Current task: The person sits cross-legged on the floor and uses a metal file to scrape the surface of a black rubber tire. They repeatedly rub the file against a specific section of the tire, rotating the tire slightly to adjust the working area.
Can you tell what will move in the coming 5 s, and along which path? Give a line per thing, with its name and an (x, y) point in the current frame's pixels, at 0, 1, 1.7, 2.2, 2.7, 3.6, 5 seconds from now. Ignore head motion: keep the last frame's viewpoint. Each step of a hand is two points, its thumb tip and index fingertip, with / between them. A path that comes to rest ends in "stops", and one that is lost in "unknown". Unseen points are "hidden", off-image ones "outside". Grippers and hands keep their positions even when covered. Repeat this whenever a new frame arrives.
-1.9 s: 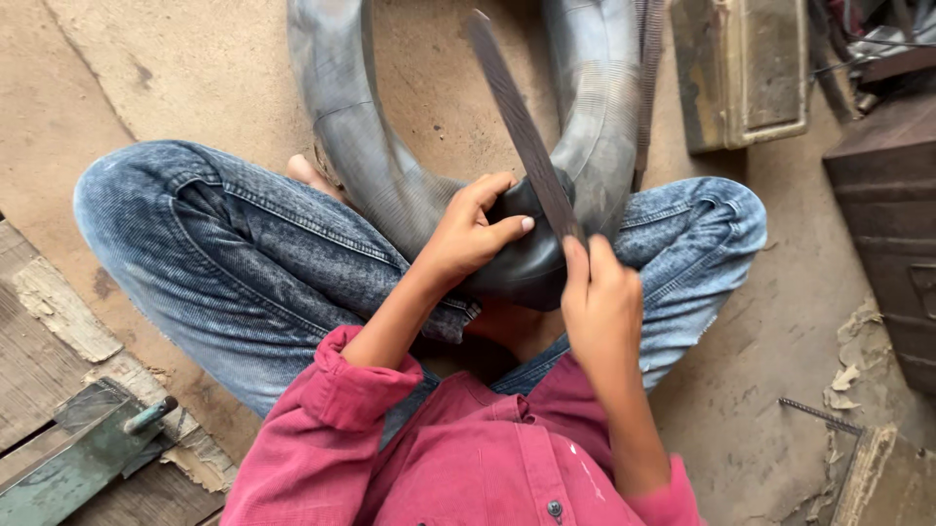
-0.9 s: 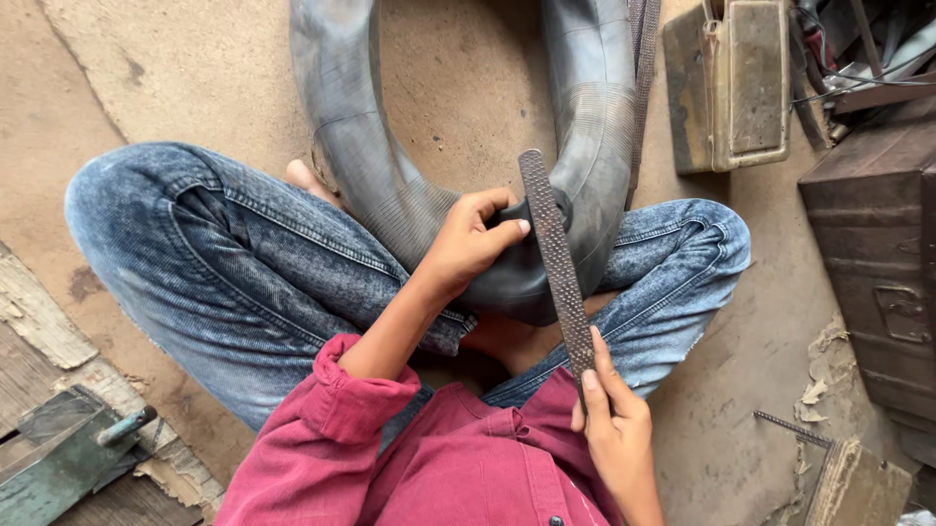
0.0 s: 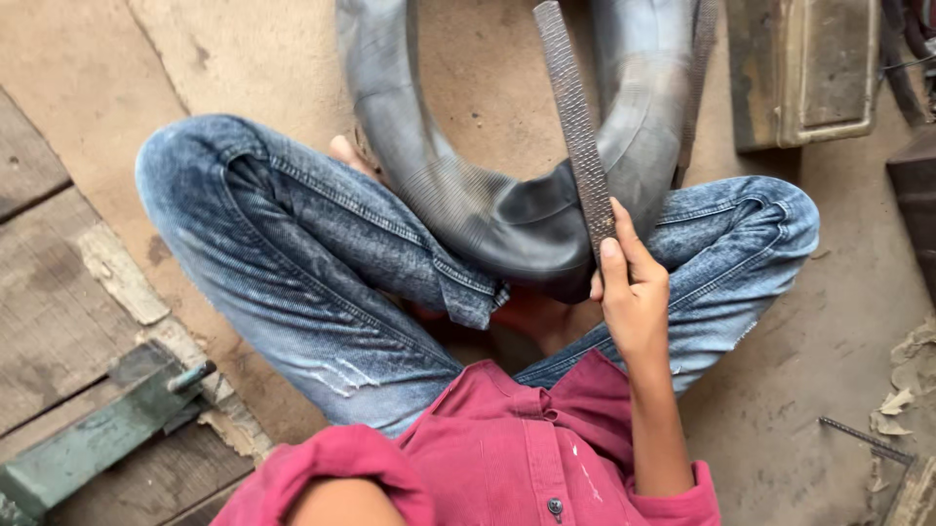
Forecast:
black rubber inner tube: (548, 219) (539, 216) (537, 210) (532, 213) (541, 207) (539, 204) (524, 184)
metal rasp file: (578, 131) (579, 216) (579, 231) (568, 246) (561, 163) (576, 240) (489, 227)
left hand: (546, 286)/(530, 247) (513, 200)/(502, 165) (526, 189)/(528, 171) (526, 189)/(525, 173) (533, 182)/(528, 168) (530, 179)/(526, 164) (518, 142)/(499, 145)
right hand: (605, 240)/(611, 199) (597, 319)/(611, 269) (595, 329)/(612, 279) (574, 347)/(600, 300) (577, 256)/(597, 213) (597, 345)/(607, 301) unknown

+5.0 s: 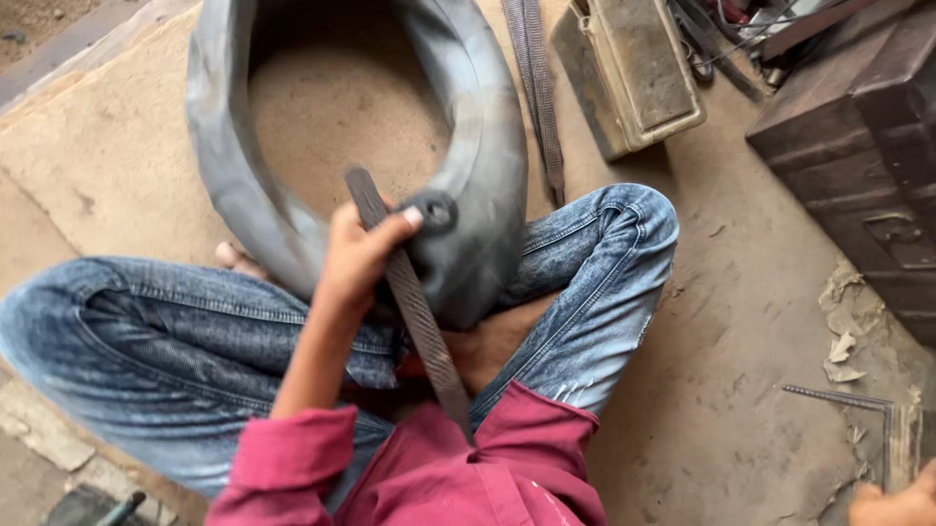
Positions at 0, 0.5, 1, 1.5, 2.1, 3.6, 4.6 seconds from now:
black rubber inner tube: (439, 245) (273, 29) outside outside (335, 42) (440, 194) (447, 203)
metal rasp file: (409, 292) (184, 106) (52, 77) (4, 35) (341, 163) (524, 130) (481, 77)
small wooden stool: hidden (895, 400) (532, 112) (380, 140) (465, 118) (376, 132) (376, 132)
left hand: (415, 213)/(402, 219) (426, 165)/(414, 164) (426, 156)/(418, 154) outside outside (415, 154)/(396, 157) (471, 227)/(387, 171)

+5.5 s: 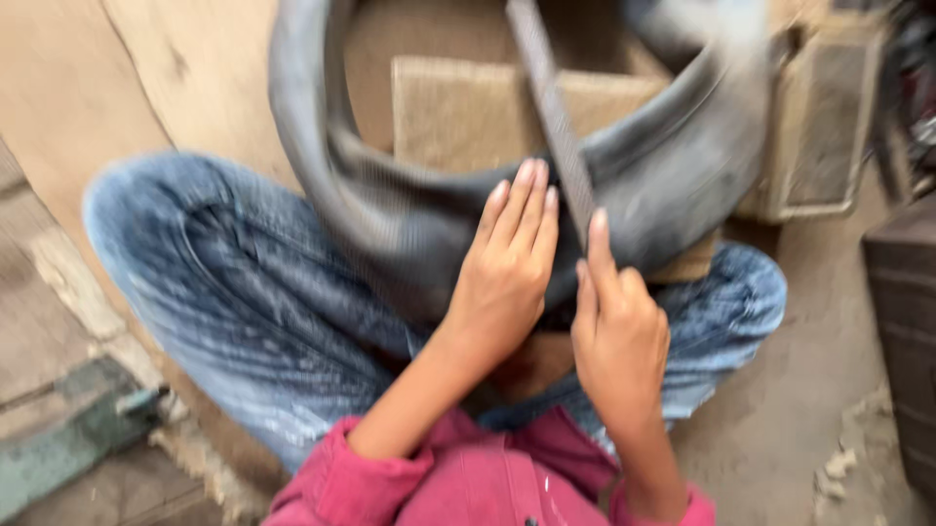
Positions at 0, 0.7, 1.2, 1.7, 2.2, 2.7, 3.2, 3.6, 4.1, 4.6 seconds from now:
black rubber inner tube: (563, 212) (563, 225) (566, 192) (559, 211) (560, 215) (554, 163) (546, 139) (559, 145) (563, 166) (561, 164)
metal rasp file: (560, 131) (585, 294) (583, 217) (588, 218) (592, 184) (617, 171) (573, 155) (591, 183) (587, 169) (576, 134)
left hand: (536, 252)/(539, 193) (540, 244)/(538, 201) (541, 224)/(547, 167) (551, 242)/(554, 194) (564, 238)/(544, 181) (572, 204)/(537, 94) (530, 164)/(533, 118) (540, 164)/(544, 117) (546, 172)/(544, 108) (537, 169)/(537, 102)
right hand: (582, 289)/(598, 234) (609, 381)/(617, 341) (599, 325)/(606, 286) (605, 320)/(617, 278) (596, 276)/(621, 231) (612, 271)/(642, 213) (580, 242)/(588, 197) (607, 268)/(615, 222) (599, 254)/(609, 206) (588, 219)/(601, 172)

